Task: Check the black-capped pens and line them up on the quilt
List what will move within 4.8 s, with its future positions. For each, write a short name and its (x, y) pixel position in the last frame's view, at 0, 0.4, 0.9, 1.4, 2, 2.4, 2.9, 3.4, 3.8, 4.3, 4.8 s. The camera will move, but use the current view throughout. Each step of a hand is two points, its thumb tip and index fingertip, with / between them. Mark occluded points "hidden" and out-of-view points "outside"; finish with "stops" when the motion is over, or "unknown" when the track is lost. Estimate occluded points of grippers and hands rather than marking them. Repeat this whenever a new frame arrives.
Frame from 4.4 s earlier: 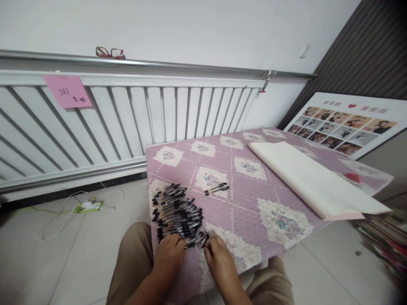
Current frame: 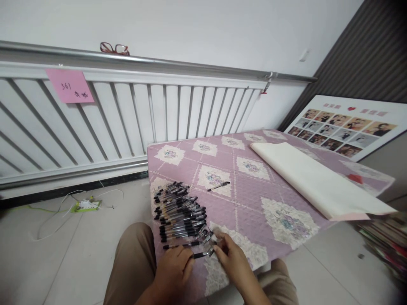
black gel pen: (193, 256) (194, 258) (193, 261) (193, 260) (193, 260) (193, 259) (193, 259) (192, 258) (192, 256) (191, 251) (192, 247)
left hand: (190, 257)/(193, 257) (192, 259)/(194, 257) (194, 262)/(192, 266) (193, 261)/(192, 264) (192, 260)/(193, 262) (192, 260)/(192, 262) (192, 259)/(193, 261) (191, 258)/(192, 259) (190, 257)/(193, 256) (188, 254)/(193, 250) (186, 249)/(191, 247)
right hand: (215, 246)/(214, 238) (211, 254)/(213, 266) (204, 256)/(206, 270) (205, 256)/(209, 267) (205, 259)/(205, 262) (206, 258)/(206, 264) (206, 259)/(205, 260) (212, 253)/(210, 253) (217, 248)/(215, 247) (212, 245)/(207, 237) (213, 253)/(211, 253)

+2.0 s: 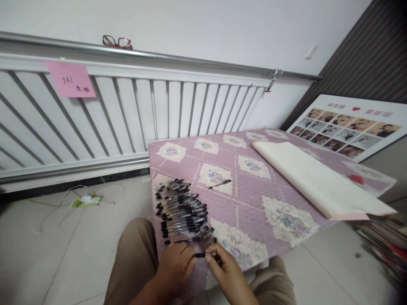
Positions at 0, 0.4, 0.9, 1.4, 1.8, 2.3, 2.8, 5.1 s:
black gel pen: (195, 255) (194, 254) (194, 254) (194, 253) (193, 252) (192, 246) (193, 243) hidden
black gel pen: (220, 184) (220, 184) (220, 184) (220, 184) (220, 184) (220, 184) (220, 184) (217, 250)
left hand: (194, 255)/(194, 258) (194, 255)/(193, 258) (194, 254)/(194, 256) (193, 254)/(193, 254) (192, 253)/(194, 252) (189, 249)/(194, 246) (188, 245)/(192, 243) (198, 262)/(204, 262)
right hand: (207, 254)/(207, 258) (207, 254)/(208, 260) (208, 255)/(206, 255) (213, 249)/(212, 249) (219, 245)/(217, 243) (214, 241)/(209, 233) (214, 249)/(212, 250) (219, 255)/(216, 250)

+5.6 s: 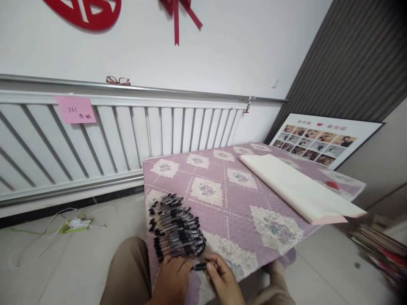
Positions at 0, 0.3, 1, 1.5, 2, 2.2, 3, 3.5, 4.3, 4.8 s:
black gel pen: (196, 267) (194, 268) (189, 263) (189, 264) (190, 268) (190, 268) (189, 268) (189, 267) stops
clear and black pen cap: hidden (208, 267) (214, 259) (206, 254) stops
right hand: (207, 263)/(202, 263) (200, 262)/(202, 272) (205, 256)/(207, 261) (210, 252)/(210, 262) (199, 259)/(200, 273) (200, 261)/(202, 274) (201, 266)/(201, 266) (201, 265)/(200, 263) (202, 259)/(205, 269) (207, 254)/(207, 256)

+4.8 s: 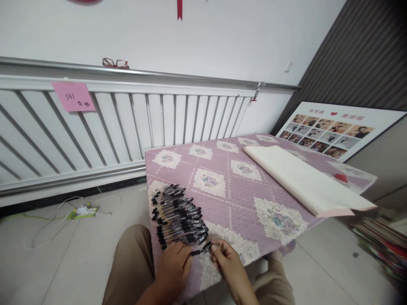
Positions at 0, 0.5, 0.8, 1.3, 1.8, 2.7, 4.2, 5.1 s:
pile of black pens: (178, 217) (178, 217) (178, 217) (178, 217) (180, 217) (176, 206) (180, 200) (184, 200)
left hand: (188, 256)/(193, 255) (182, 256)/(187, 253) (183, 255)/(187, 252) (181, 252)/(187, 250) (174, 249)/(177, 223) (174, 230)/(173, 203) (175, 191)/(169, 182) (173, 220)/(173, 196)
right hand: (210, 243)/(210, 245) (207, 248)/(203, 246) (208, 247)/(204, 238) (211, 251)/(207, 244) (204, 253)/(203, 224) (187, 230)/(187, 205) (186, 205)/(191, 191) (207, 193)/(207, 189)

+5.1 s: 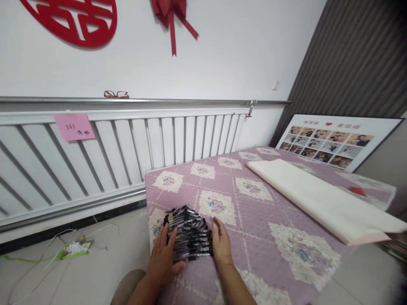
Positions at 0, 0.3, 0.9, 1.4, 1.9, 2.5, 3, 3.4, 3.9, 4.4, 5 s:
black gel pen: hidden hidden hidden hidden hidden hidden hidden hidden (204, 257) (228, 247) (185, 280)
left hand: (178, 262)/(175, 229) (177, 262)/(177, 231) (178, 260)/(182, 236) (180, 261)/(182, 234) (179, 261)/(181, 235) (188, 273)/(194, 253) (198, 281)/(206, 263) (199, 280)/(206, 264) (208, 256)/(209, 249) (233, 225)/(236, 246) (201, 285)/(206, 288)
right hand: (214, 224)/(213, 218) (216, 232)/(212, 226) (212, 247)/(212, 235) (201, 240)/(204, 225) (216, 234)/(213, 226) (223, 240)/(217, 234) (216, 242)/(208, 238) (218, 240)/(213, 235) (236, 244)/(235, 258) (293, 239)/(272, 257) (234, 261)/(233, 271)

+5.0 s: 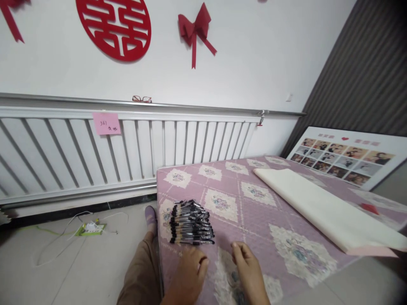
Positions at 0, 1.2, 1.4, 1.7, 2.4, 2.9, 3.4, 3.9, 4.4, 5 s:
black gel pen: (191, 253) (184, 250) (184, 251) (184, 250) (184, 249) (184, 249) (184, 250) (184, 249) (185, 250) (187, 251)
left hand: (204, 258)/(207, 262) (195, 250)/(197, 250) (194, 251)/(196, 251) (195, 251)/(197, 251) (195, 250)/(197, 250) (195, 251)/(197, 250) (195, 250)/(197, 249) (195, 251)/(197, 250) (195, 251)/(197, 250) (198, 254)/(201, 252)
right hand: (233, 243)/(232, 252) (215, 251)/(209, 246) (217, 253)/(213, 249) (213, 246)/(208, 244) (206, 240)/(203, 234) (203, 242)/(200, 233) (207, 239)/(206, 240) (208, 238)/(205, 236) (216, 240)/(213, 240) (216, 251)/(214, 250)

